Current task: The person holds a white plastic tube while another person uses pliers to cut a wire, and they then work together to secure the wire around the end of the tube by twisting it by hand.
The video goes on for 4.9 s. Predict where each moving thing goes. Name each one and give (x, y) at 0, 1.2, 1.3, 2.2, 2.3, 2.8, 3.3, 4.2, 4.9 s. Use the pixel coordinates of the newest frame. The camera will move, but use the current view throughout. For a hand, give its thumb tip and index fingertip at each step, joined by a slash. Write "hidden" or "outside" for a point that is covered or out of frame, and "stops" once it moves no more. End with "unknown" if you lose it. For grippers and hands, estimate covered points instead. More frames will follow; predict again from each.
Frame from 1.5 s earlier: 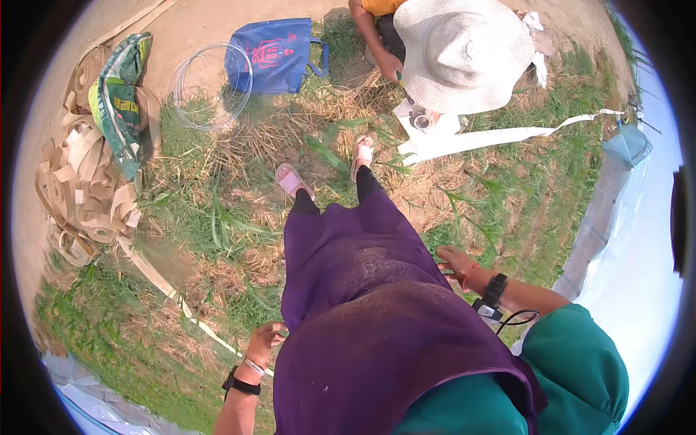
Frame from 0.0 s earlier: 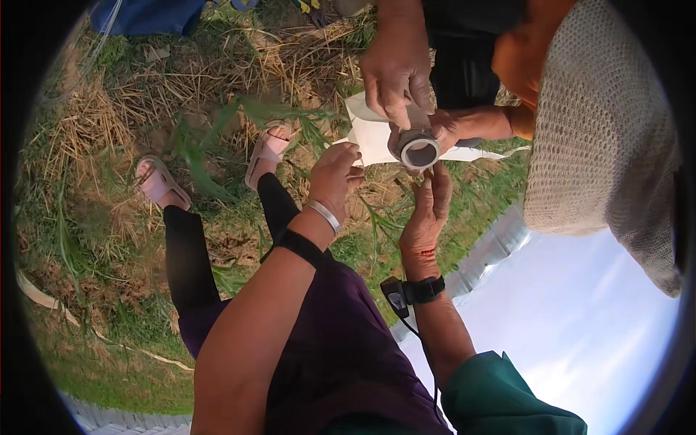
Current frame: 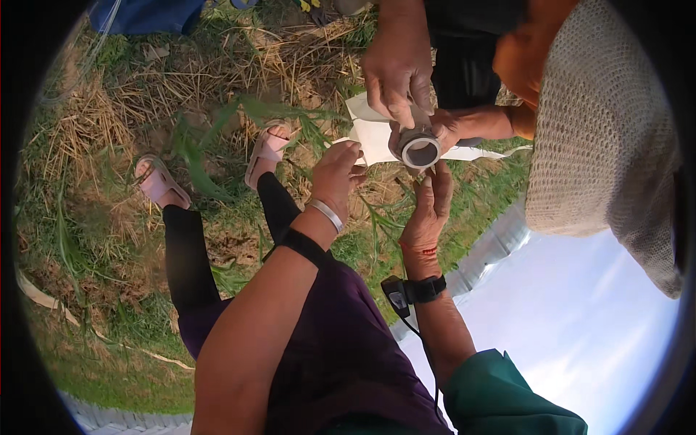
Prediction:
white plastic hose with rigid tube end: (419, 146) (401, 134) (398, 131) (378, 133) (378, 132) (367, 135) (363, 131) (366, 132) (359, 137)
left hand: (353, 148)/(356, 147) (394, 147)/(395, 121) (392, 145)/(392, 120) (391, 150)/(380, 124) (392, 153)/(380, 127) (376, 156)/(374, 133) (376, 152)/(376, 126) (371, 150)/(384, 123) (377, 151)/(388, 120)
right hand: (428, 179)/(438, 160) (415, 161)/(432, 141) (416, 159)/(431, 138) (413, 151)/(425, 131) (413, 152)/(424, 132) (409, 151)/(408, 123) (403, 146)/(406, 118) (400, 153)/(404, 121) (414, 134)/(403, 116)

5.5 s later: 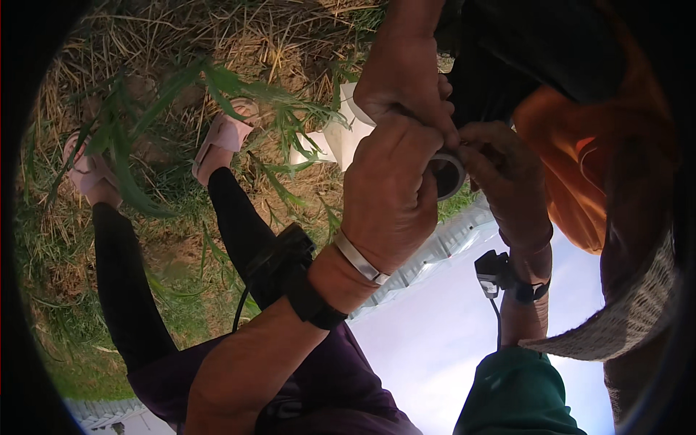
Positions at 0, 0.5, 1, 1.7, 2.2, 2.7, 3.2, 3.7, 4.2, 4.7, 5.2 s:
white plastic hose with rigid tube end: (447, 171) (447, 147) (421, 156) (418, 168) (411, 170) (406, 176) (407, 177) (402, 174) (399, 169) stops
left hand: (415, 169)/(440, 143) (414, 154)/(430, 119) (402, 162)/(399, 118) (400, 180)/(399, 134) (385, 170)/(395, 134) (380, 172)/(398, 134) (381, 179)/(399, 136) (374, 181)/(392, 142) (374, 177)/(382, 143) stops
right hand: (460, 154)/(459, 138) (430, 194)/(469, 128) (408, 199)/(456, 128) (411, 204)/(463, 143) (402, 195)/(459, 164) (395, 200)/(436, 182) (403, 194)/(436, 174) (404, 195)/(435, 168) (404, 189)/(429, 161) stops

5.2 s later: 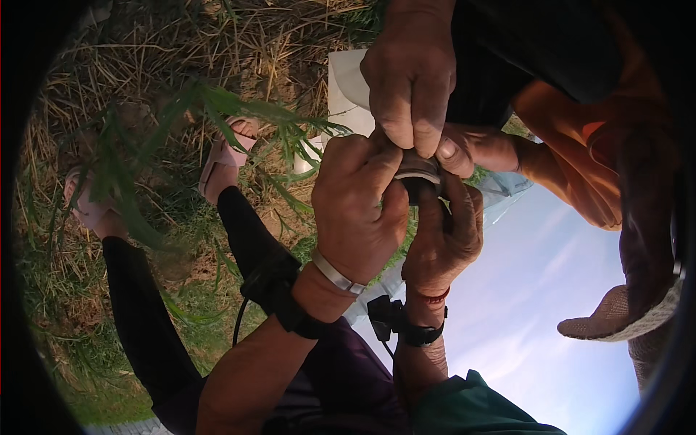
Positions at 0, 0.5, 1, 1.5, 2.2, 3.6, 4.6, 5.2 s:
white plastic hose with rigid tube end: (415, 171) (407, 168) (425, 179) (420, 176) (399, 172) (412, 205) (418, 181) (417, 176)
left hand: (388, 182)/(396, 147) (386, 182)/(389, 151) (404, 189)/(408, 162) (398, 191)/(402, 150) (392, 183)/(397, 155) (400, 186)/(403, 175) (391, 198)/(402, 169) (391, 196)/(398, 168)
right hand: (421, 191)/(444, 164) (422, 186)/(432, 158) (437, 197)/(452, 172) (436, 198)/(447, 171) (433, 197)/(442, 181) (437, 200)/(444, 165) (438, 207)/(447, 173) (441, 202)/(448, 167)

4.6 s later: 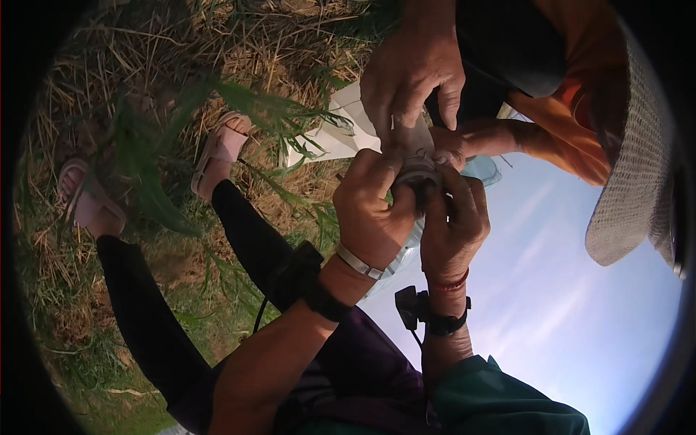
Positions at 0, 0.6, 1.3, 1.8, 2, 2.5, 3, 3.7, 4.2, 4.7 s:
white plastic hose with rigid tube end: (416, 167) (416, 164) (410, 155) (419, 156) (427, 161) (424, 158) (425, 161) (423, 168) (421, 163) (423, 156)
left hand: (394, 182)/(403, 158) (394, 180)/(401, 157) (387, 172)/(393, 141) (392, 176)/(399, 143) (405, 177)/(415, 146) (394, 176)/(409, 139) (400, 180)/(413, 146) (404, 183)/(413, 159) (399, 178)/(408, 155) (403, 172)/(409, 149)
right hand: (432, 189)/(440, 160) (435, 184)/(441, 155) (430, 175)/(435, 146) (436, 179)/(442, 152) (441, 187)/(451, 160) (431, 187)/(442, 167) (444, 190)/(446, 166) (439, 186)/(440, 158) (438, 179)/(438, 151) (440, 173)/(438, 143)

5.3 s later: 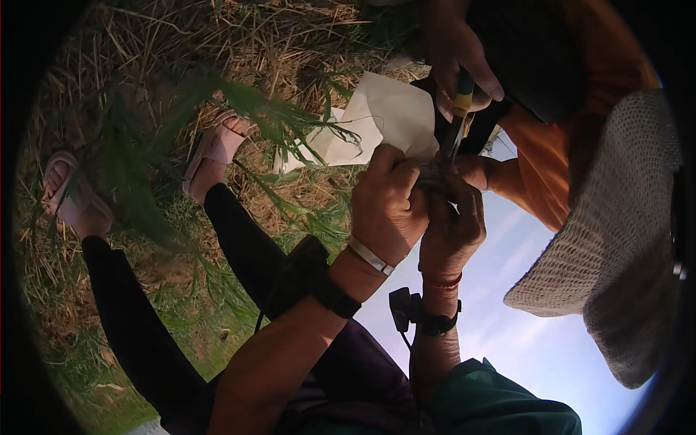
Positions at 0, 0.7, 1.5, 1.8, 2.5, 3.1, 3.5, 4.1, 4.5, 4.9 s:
right hand: (441, 191)/(446, 170) (434, 193)/(444, 171) (442, 191)/(447, 165) (438, 190)/(442, 167) (443, 189)/(445, 164) (442, 189)/(443, 165) (439, 190)/(442, 165) (439, 189)/(438, 165) (435, 189)/(433, 166) (435, 189)/(432, 167)

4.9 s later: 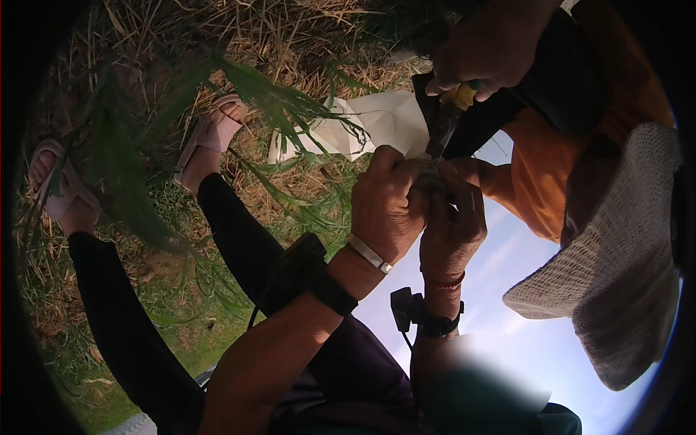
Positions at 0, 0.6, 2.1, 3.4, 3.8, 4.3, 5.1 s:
white plastic hose with rigid tube end: (428, 176) (425, 175) (437, 170) (448, 184) (449, 189) (443, 186) (435, 182)
left hand: (412, 187)/(425, 165) (408, 184)/(422, 163) (422, 176)/(431, 156) (433, 198)/(440, 178) (433, 201)/(443, 181) (430, 198)/(440, 175) (423, 193)/(432, 171)
right hand: (444, 189)/(443, 167) (442, 187)/(443, 165) (457, 182)/(457, 153) (457, 202)/(459, 174) (455, 206)/(461, 177) (449, 202)/(456, 180) (449, 198)/(450, 170)

